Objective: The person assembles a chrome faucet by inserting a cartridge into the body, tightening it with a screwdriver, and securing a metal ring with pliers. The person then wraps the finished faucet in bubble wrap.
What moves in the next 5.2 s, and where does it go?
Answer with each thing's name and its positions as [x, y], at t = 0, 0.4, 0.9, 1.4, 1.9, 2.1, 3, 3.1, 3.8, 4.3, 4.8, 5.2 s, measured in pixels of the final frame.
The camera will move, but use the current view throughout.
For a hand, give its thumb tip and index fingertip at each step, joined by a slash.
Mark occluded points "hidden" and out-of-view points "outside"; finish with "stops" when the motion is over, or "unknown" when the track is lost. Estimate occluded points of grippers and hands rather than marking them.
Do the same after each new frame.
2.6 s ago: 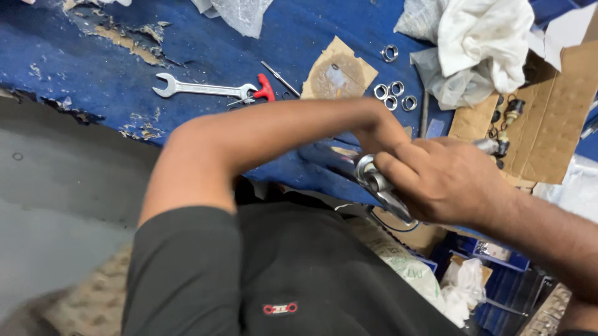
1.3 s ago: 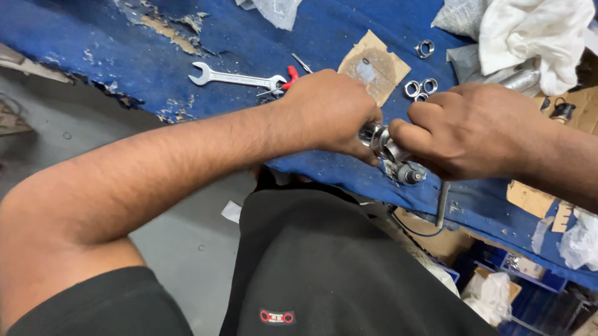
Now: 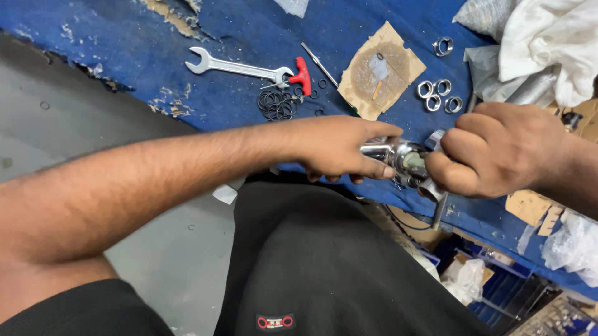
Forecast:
chrome faucet: [378, 151] [377, 143] [377, 137] [376, 134] [383, 153] [381, 152] [396, 114] [380, 141] [336, 203] [367, 224] [438, 258] [428, 260]
steel two-pin wrench (ring pliers): [486, 135] [484, 140] [483, 135] [487, 133] [478, 126] [554, 188] [508, 213] stops
left hand: [389, 174]/[395, 131] [390, 187]/[387, 136] [394, 181]/[388, 132] [393, 178]/[382, 131] [394, 175]/[380, 131] [393, 177]/[375, 129] [435, 190]/[410, 109] [412, 192]/[394, 116] [316, 151]/[325, 163] [360, 174]/[367, 181] [458, 261]/[448, 250] [436, 263]/[441, 265]
right hand: [432, 148]/[432, 146] [427, 161]/[440, 164] [425, 154]/[440, 158] [432, 143]/[441, 147] [424, 146]/[425, 140] [480, 144]/[493, 128] [372, 189]/[375, 144] [385, 224]/[354, 183] [395, 251]/[341, 252] [410, 299]/[370, 263] outside [433, 331]/[419, 330]

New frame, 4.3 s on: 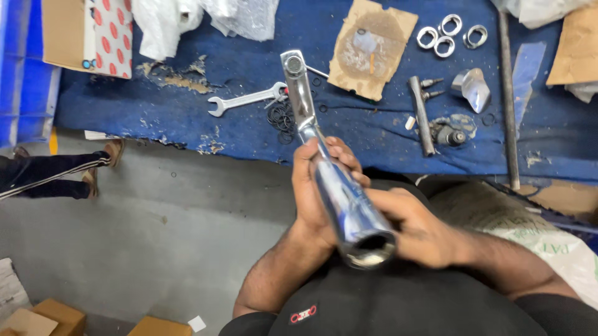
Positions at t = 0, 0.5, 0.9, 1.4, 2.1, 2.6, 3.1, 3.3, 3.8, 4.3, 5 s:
chrome faucet: [332, 182] [371, 190] [378, 198] [381, 203] [386, 203] [382, 203] [383, 206] [381, 206] stops
left hand: [314, 140]/[331, 144] [366, 184]/[390, 180] [367, 195]/[395, 199] [375, 204]/[397, 211] [378, 209]/[399, 215] [375, 210]/[398, 215] [371, 207]/[398, 215] [370, 205]/[398, 213] [369, 202]/[397, 211] [366, 199]/[395, 210] [365, 199]/[396, 209]
right hand: [383, 245]/[356, 220] [436, 304]/[421, 286] [405, 274]/[406, 279] [425, 310]/[423, 300] [418, 314]/[417, 303] [415, 312]/[414, 303] [413, 314]/[412, 304] [412, 312]/[409, 302] [410, 308]/[407, 300] [406, 309]/[402, 301] [405, 308]/[402, 302]

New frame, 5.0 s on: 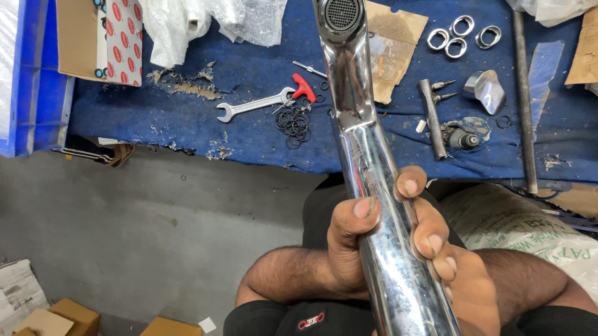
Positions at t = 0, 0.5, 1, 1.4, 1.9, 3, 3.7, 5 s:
chrome faucet: [378, 205] [378, 206] [375, 209] [373, 207] [357, 138] [592, 177] [543, 125] [350, 190]
bubble wrap bag: hidden hidden hidden hidden outside outside [256, 146] [178, 205]
left hand: [364, 200]/[397, 209] [363, 201]/[393, 210] [360, 202]/[391, 213] [352, 194]/[392, 202] [370, 129]/[365, 119] outside [228, 98]/[199, 87] [272, 193]/[271, 189]
right hand: [407, 312]/[406, 306] [403, 312]/[402, 306] [395, 312]/[396, 307] [386, 313]/[390, 282] [434, 188]/[427, 166] [540, 237]/[561, 221] [525, 205]/[533, 188] [404, 231]/[392, 207]

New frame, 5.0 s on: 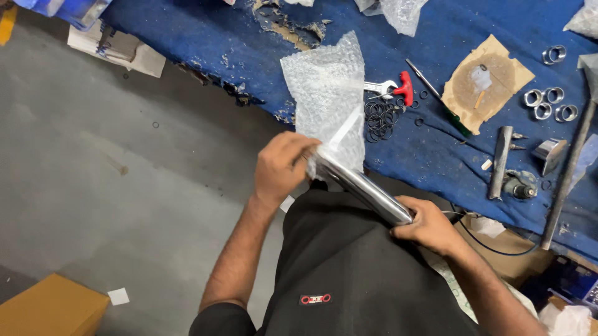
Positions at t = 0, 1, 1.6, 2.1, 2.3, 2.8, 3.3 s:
chrome faucet: [355, 182] [408, 170] [422, 164] [453, 154] [457, 156] [549, 156] outside
bubble wrap bag: [327, 103] outside outside [585, 167] [584, 174] outside outside
left hand: [315, 149]/[316, 144] [446, 195]/[441, 171] [466, 202]/[469, 185] [437, 202]/[410, 196] [420, 215]/[405, 208] [540, 210]/[542, 181] outside
right hand: [393, 234]/[386, 211] [408, 233]/[427, 213] [416, 235]/[434, 210] [424, 229]/[438, 208] [427, 224]/[434, 208] [493, 228]/[511, 213] outside

